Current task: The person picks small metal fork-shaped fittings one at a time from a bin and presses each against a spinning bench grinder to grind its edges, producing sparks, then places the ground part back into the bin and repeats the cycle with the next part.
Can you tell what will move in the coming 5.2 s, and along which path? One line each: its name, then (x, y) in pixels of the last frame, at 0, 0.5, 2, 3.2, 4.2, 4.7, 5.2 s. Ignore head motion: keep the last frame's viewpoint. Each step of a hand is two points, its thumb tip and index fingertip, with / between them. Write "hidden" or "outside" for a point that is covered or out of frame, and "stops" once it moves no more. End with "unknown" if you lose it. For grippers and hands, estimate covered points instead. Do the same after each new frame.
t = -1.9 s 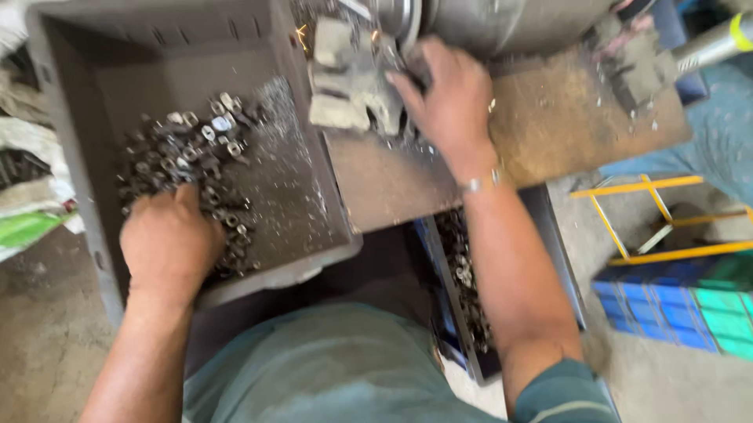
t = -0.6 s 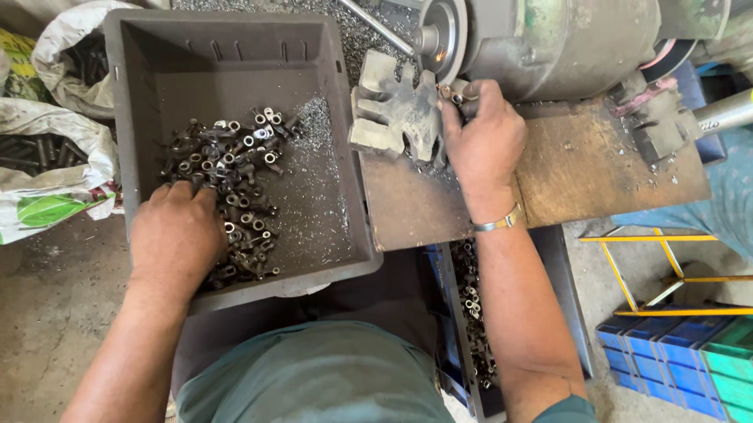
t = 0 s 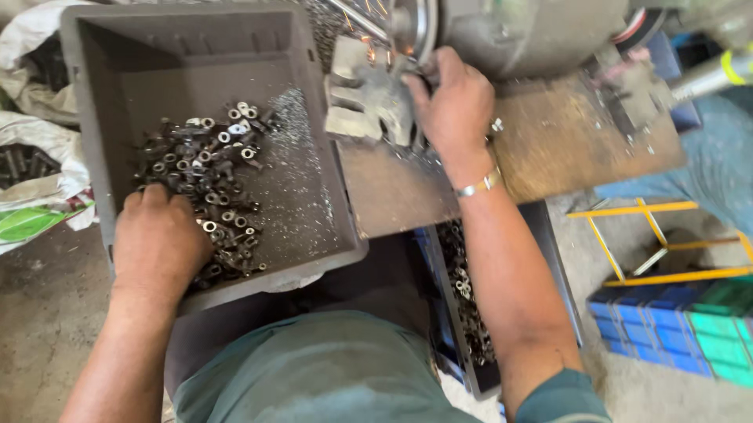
small metal fork fittings: hidden (336, 237) (427, 105) (486, 143) hidden hidden hidden
small metal fork fittings: hidden hidden hidden hidden (430, 88) (438, 70) (478, 110)
left hand: (185, 220)/(180, 217) (344, 254)/(328, 230) (224, 228)/(215, 218) (210, 217)/(209, 204) (265, 111)/(272, 88) (274, 133)/(275, 131) (292, 100)/(291, 86)
right hand: (410, 79)/(436, 70) (364, 241)/(369, 212) (415, 99)/(427, 94) (483, 135)/(490, 140) (415, 95)/(439, 79) (422, 79)/(452, 66) (450, 101)/(478, 90)

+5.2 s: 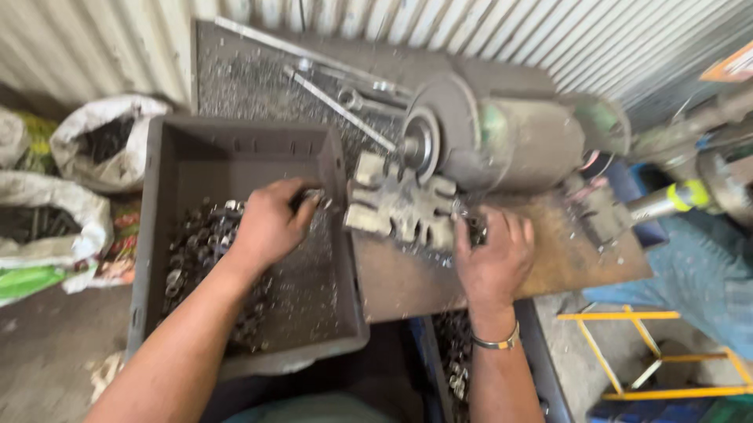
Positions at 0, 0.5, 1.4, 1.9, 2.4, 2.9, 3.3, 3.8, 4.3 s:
small metal fork fittings: (313, 199) (414, 219) (432, 190) (402, 190) hidden hidden hidden hidden hidden
small metal fork fittings: hidden hidden hidden hidden (344, 254) (428, 199) (425, 188) (410, 183) (450, 213)
left hand: (319, 201)/(319, 190) (322, 204)/(321, 192) (289, 229)/(298, 221) unknown
right hand: (449, 214)/(471, 208) (398, 217)/(416, 201) (424, 200)/(442, 196) (407, 203)/(418, 190) (341, 277)/(360, 245) (419, 207)/(437, 192) (421, 196)/(440, 192) (409, 194)/(425, 193) (445, 224)/(463, 219)

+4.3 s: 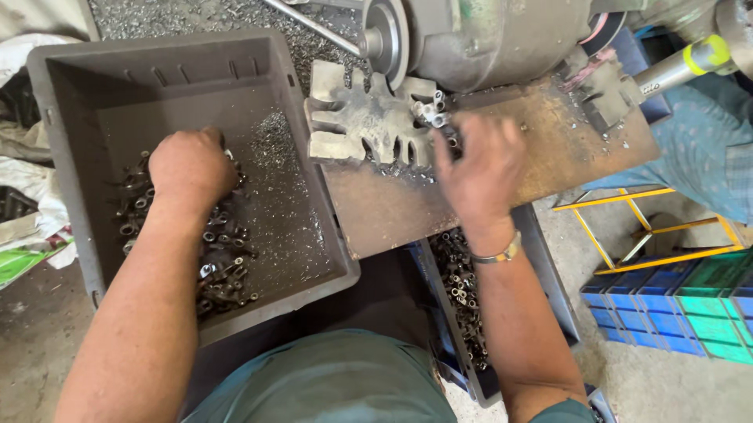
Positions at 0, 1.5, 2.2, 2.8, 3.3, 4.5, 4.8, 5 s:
small metal fork fittings: hidden hidden hidden (333, 178) (410, 97) hidden hidden hidden
small metal fork fittings: hidden hidden hidden hidden hidden (316, 189) (308, 191) (331, 174)
left hand: (216, 153)/(215, 142) (189, 148)/(171, 135) (178, 164)/(168, 159) (297, 189)/(306, 171) (215, 183)/(212, 176) (305, 164)/(316, 139) (317, 161)/(333, 125) (321, 157)/(332, 131)
right hand: (432, 133)/(452, 123) (400, 106)/(421, 88) (396, 107)/(417, 89) (342, 185)/(359, 159) (401, 103)/(422, 95) (351, 197)/(363, 165) (311, 198)/(315, 179) (342, 170)/(350, 153)

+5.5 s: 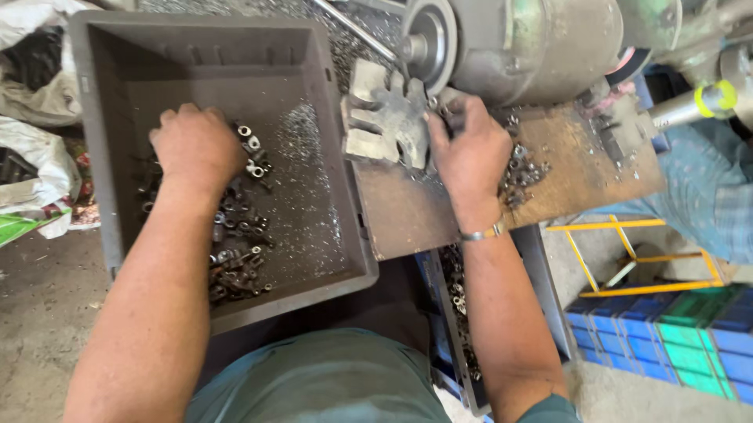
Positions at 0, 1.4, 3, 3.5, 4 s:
left hand: (225, 130)/(213, 119) (351, 175)/(352, 128) (220, 144)/(222, 141) unknown
right hand: (430, 115)/(454, 109) (393, 180)/(414, 152) unknown

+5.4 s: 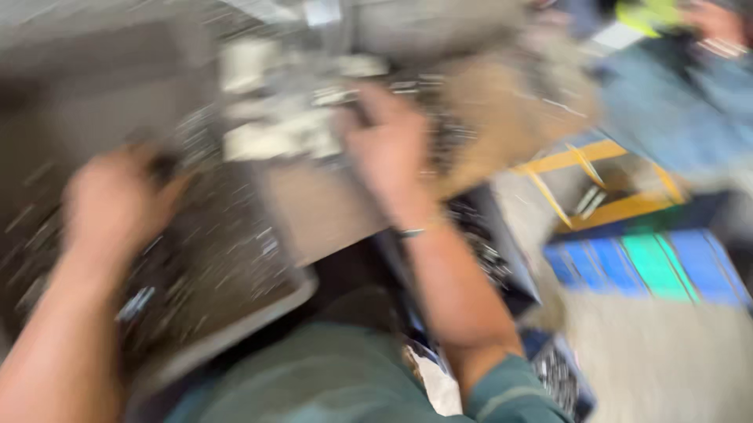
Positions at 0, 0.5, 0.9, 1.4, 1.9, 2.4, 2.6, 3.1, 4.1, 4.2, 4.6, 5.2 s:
small metal fork fittings: (351, 106) (326, 94) (330, 91) (341, 71) hidden hidden hidden hidden hidden hidden hidden hidden
small metal fork fittings: hidden hidden hidden hidden hidden (180, 165) (208, 184) (336, 135) (332, 63) (319, 67) hidden hidden
right hand: (343, 117)/(349, 86) (316, 104)/(336, 76) (318, 103)/(338, 72) (327, 81)/(352, 67) (320, 57)/(340, 32) (308, 186)/(328, 158) (224, 223)/(223, 177) (318, 154)/(334, 125) (319, 70)/(345, 63) (321, 80)/(348, 68) (358, 157)/(377, 149) (253, 229)/(260, 192)

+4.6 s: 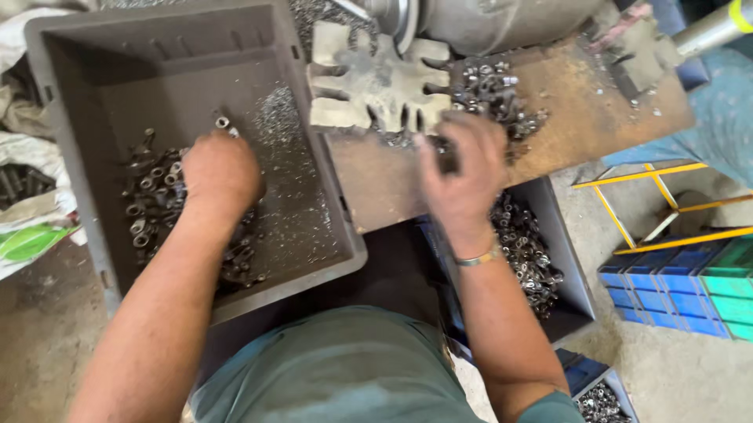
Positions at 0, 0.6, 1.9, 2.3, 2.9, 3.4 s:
small metal fork fittings: hidden (317, 175) (395, 60) (461, 99) hidden hidden
small metal fork fittings: hidden hidden hidden (253, 150) (333, 143) (411, 58)
left hand: (243, 163)/(235, 157) (304, 154)/(312, 156) (214, 124)/(204, 118) (261, 154)/(252, 145) (300, 156)/(305, 164) (316, 173)/(305, 165)
right hand: (423, 138)/(442, 131) (321, 194)/(331, 160) (398, 72)/(418, 63) (451, 97)/(476, 89) (338, 162)/(353, 135) (402, 68)/(426, 53)

